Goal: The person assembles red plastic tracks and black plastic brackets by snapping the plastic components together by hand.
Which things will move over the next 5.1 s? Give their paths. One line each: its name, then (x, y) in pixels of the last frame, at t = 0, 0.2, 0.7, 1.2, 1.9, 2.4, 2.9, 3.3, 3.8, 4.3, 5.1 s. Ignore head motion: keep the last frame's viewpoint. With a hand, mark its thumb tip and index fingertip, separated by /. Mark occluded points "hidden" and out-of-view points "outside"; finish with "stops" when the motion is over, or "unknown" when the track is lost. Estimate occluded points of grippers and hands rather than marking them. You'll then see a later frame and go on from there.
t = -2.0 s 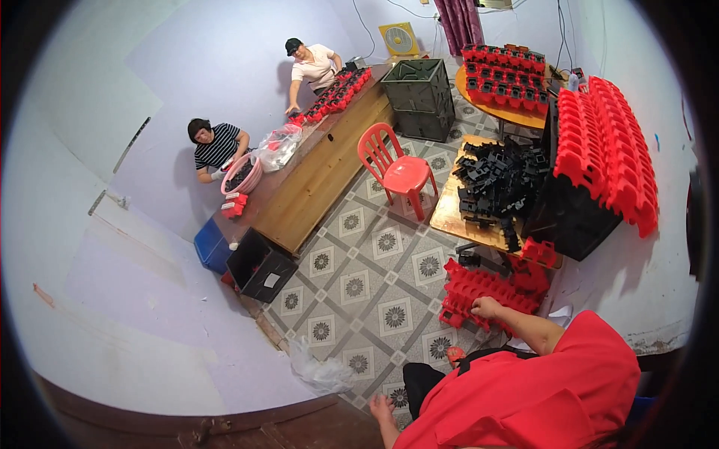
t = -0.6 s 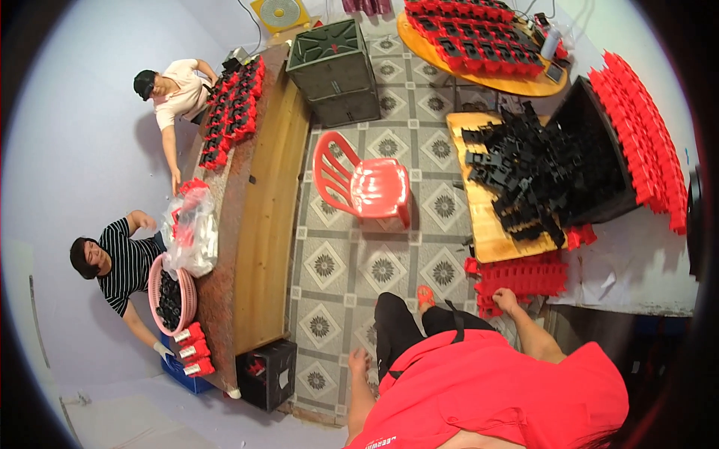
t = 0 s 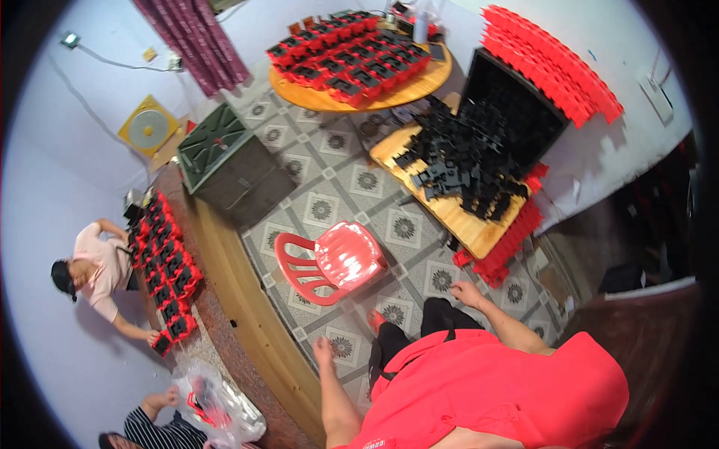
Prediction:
red plastic chair: (337, 258) (337, 258) (337, 258) (334, 252) (319, 248) stops
assembled red and black plastic unit: hidden hidden (305, 72) (305, 72) (305, 72) (303, 71) (308, 73) (290, 94) (300, 104) (301, 78) (308, 71)
left hand: (324, 337)/(320, 336) (307, 297)/(298, 302) (309, 293)/(300, 295) (319, 272)/(291, 285) (342, 102)/(321, 113) (313, 87)/(293, 99) (318, 86)/(299, 94) (305, 106)/(289, 117) (313, 122)/(296, 133) (308, 92)/(291, 96) (323, 87)/(316, 104)
right hand: (451, 293)/(451, 288) (458, 308)/(459, 302) (480, 324)/(482, 323) (469, 221)/(470, 218) (396, 146)/(396, 145) (355, 106)/(356, 111) (349, 104)/(358, 110) (350, 111)/(362, 94) (349, 112)/(351, 94) (352, 113)/(353, 93) (361, 108)/(382, 100)

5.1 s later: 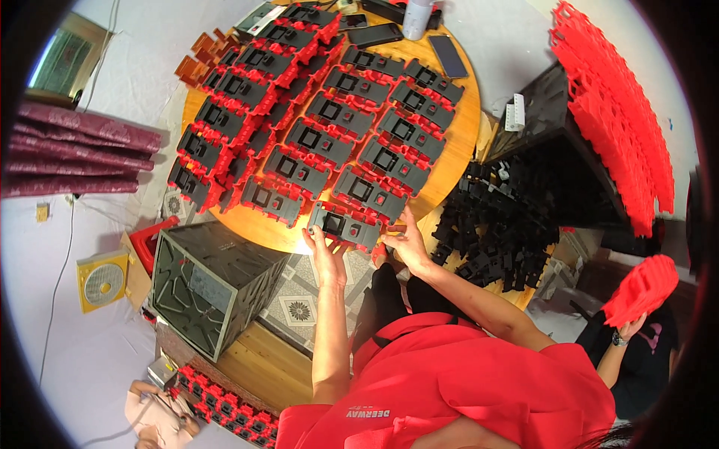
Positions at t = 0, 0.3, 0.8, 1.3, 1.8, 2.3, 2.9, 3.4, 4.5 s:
left hand: (314, 228)/(305, 230) (325, 247)/(308, 249) (404, 289)/(370, 282) (573, 298)/(505, 239) (451, 309)/(435, 293) (462, 319)/(454, 313) (458, 314)/(450, 310) (450, 329)/(442, 323) (420, 315)/(426, 309)
right hand: (384, 237)/(405, 202) (406, 245)/(419, 215) (445, 267)/(446, 242) (442, 274)/(440, 248) (455, 308)/(452, 300) (468, 314)/(468, 310) (465, 306)/(466, 301) (455, 318)/(452, 314) (442, 318)/(439, 317)

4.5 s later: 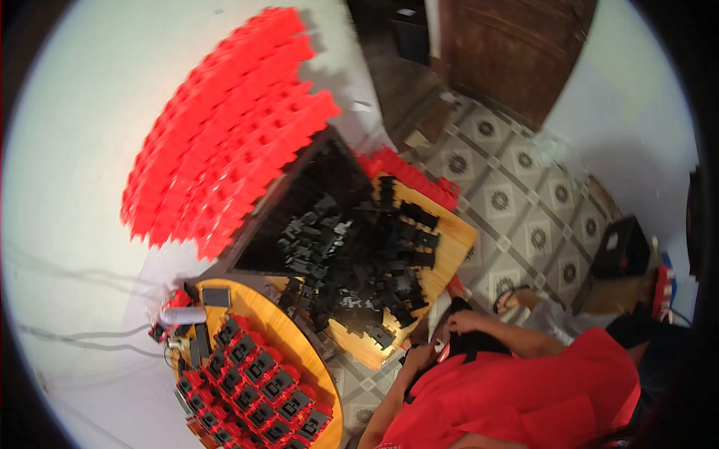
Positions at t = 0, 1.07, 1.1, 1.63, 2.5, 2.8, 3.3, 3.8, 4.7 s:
long nested row of red plastic shells: (264, 163) (264, 163) (264, 163) (264, 163) (264, 163) (250, 168) (246, 167) (296, 204) (438, 281)
left hand: (438, 354)/(436, 344) (419, 339)/(418, 325) (418, 338)/(417, 323) (401, 302)/(386, 292) (196, 239)/(168, 259) (202, 224)/(181, 247) (207, 241)/(199, 245) (258, 293)/(228, 296) (416, 346)/(394, 350)
right hand: (449, 330)/(450, 329) (417, 288)/(417, 279) (414, 285)/(414, 276) (386, 192)/(383, 175) (312, 91)/(324, 72) (300, 108)/(306, 99) (305, 112)/(305, 103) (393, 159)/(382, 142) (498, 237)/(485, 223)

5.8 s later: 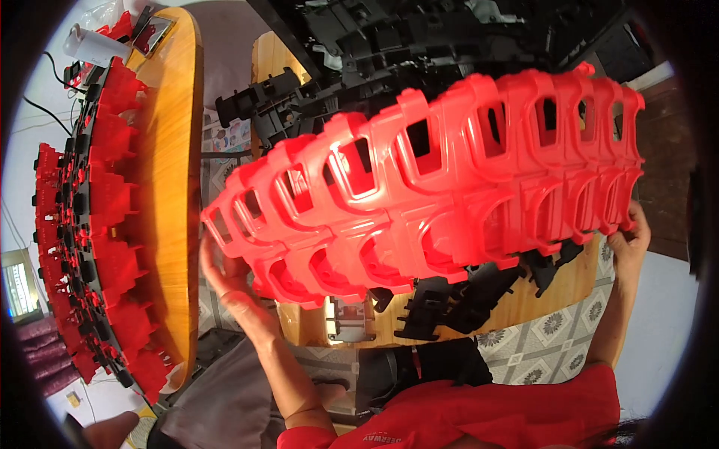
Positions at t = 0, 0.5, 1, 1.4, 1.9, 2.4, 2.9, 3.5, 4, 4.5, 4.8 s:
long nested row of red plastic shells: (433, 189) (463, 135) (414, 154) (423, 159) stops
red plastic shell: hidden hidden (654, 180) (589, 281) (453, 353) (436, 345) (441, 322) (456, 310) (450, 312) (460, 303) (458, 304)
black plastic bracket: hidden (543, 270) (543, 270) (543, 270) (543, 270) (543, 270) (544, 252) (555, 249) (582, 254) (574, 289) (572, 286)
left hand: (223, 296)/(206, 234) (505, 297)/(518, 261) (567, 224)/(611, 191) (471, 358)/(476, 349) (438, 398)/(437, 340) (413, 384)/(426, 340) (416, 357)/(421, 318) (441, 349)/(415, 302) (428, 348)/(417, 306) (446, 343)/(416, 296) (447, 344)/(415, 297)
right hand: (609, 230)/(614, 201) (602, 206)/(607, 178) (640, 253)/(642, 242) (567, 336)/(576, 335) (516, 363)/(521, 350) (540, 253)/(539, 235) (565, 242)/(556, 231) (574, 235)/(565, 233) (592, 239)/(588, 243) (593, 281)/(582, 280) (593, 283)/(586, 282)

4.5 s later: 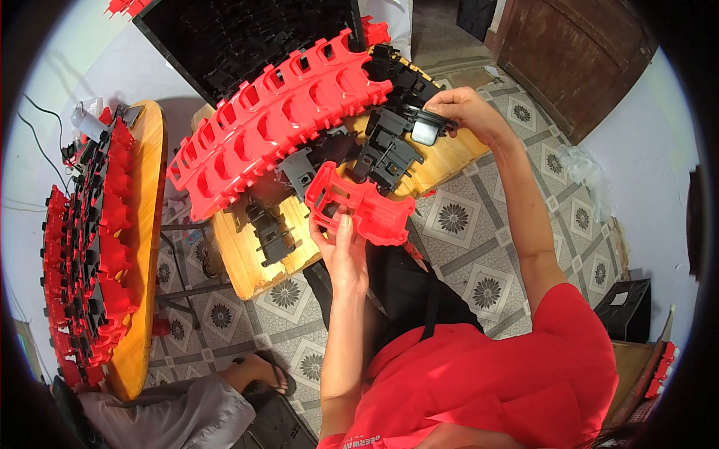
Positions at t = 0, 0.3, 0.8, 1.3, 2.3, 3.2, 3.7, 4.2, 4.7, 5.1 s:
long nested row of red plastic shells: (275, 121) (275, 121) (275, 121) (275, 121) (275, 121) (275, 121) (275, 121) (255, 136) (262, 127) (262, 127)
red plastic shell: (359, 204) (357, 205) (356, 216) (344, 233) (266, 307) (235, 257) stops
black plastic bracket: (425, 123) (426, 126) (391, 180) (349, 216) (261, 314) (231, 255) stops
red plastic shell: hidden hidden hidden hidden hidden hidden hidden (387, 42) (331, 197) (329, 254)
left hand: (344, 217)/(316, 208) (344, 216)/(314, 207) (325, 229)/(315, 204) (326, 232)/(304, 208) (246, 321)/(234, 303) (210, 239)/(181, 269) (278, 170)/(232, 147) (339, 118)/(329, 78) (326, 215)/(281, 182) (326, 283)/(291, 243)
right hand: (429, 105)/(426, 114) (434, 107)/(435, 115) (424, 193)/(411, 177) (380, 238)/(363, 225) (299, 327)/(282, 283) (376, 116)/(390, 85) (370, 101)/(371, 81) (410, 63)/(408, 58) (430, 147)/(426, 132) (377, 204)/(377, 169)

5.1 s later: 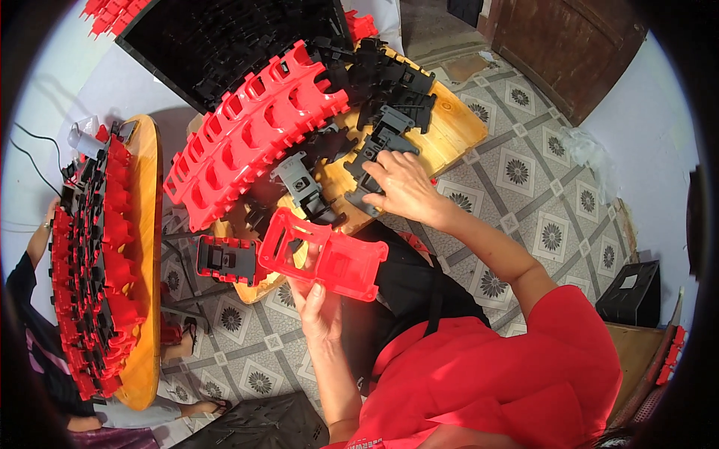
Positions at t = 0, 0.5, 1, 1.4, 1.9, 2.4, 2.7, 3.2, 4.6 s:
red plastic shell: (324, 255) (344, 251) (359, 241) (356, 230) (357, 236) (352, 237) (352, 235) (363, 231) (382, 150)
black plastic bracket: (371, 182) (433, 154) (428, 160) (430, 165) (362, 218) (358, 222) (351, 237) (362, 233) (380, 138)
black plastic bracket: hidden (376, 146) (376, 146) (376, 146) (376, 146) (376, 146) (376, 146) (370, 142) (377, 73)
left hand: (321, 285)/(287, 246) (339, 282)/(310, 242) (353, 268)/(333, 232) (354, 260)/(328, 224) (370, 251)/(336, 214) (364, 250)/(332, 216) (344, 245)/(315, 226) (349, 241)/(322, 230) (315, 117)/(280, 90)
right hand: (370, 201)/(369, 166) (447, 171)/(442, 143) (423, 140)/(407, 133) (439, 144)/(430, 133) (394, 236)/(409, 219) (380, 247)/(396, 227) (391, 250)/(390, 202) (377, 167)/(373, 146) (386, 73)/(382, 60)

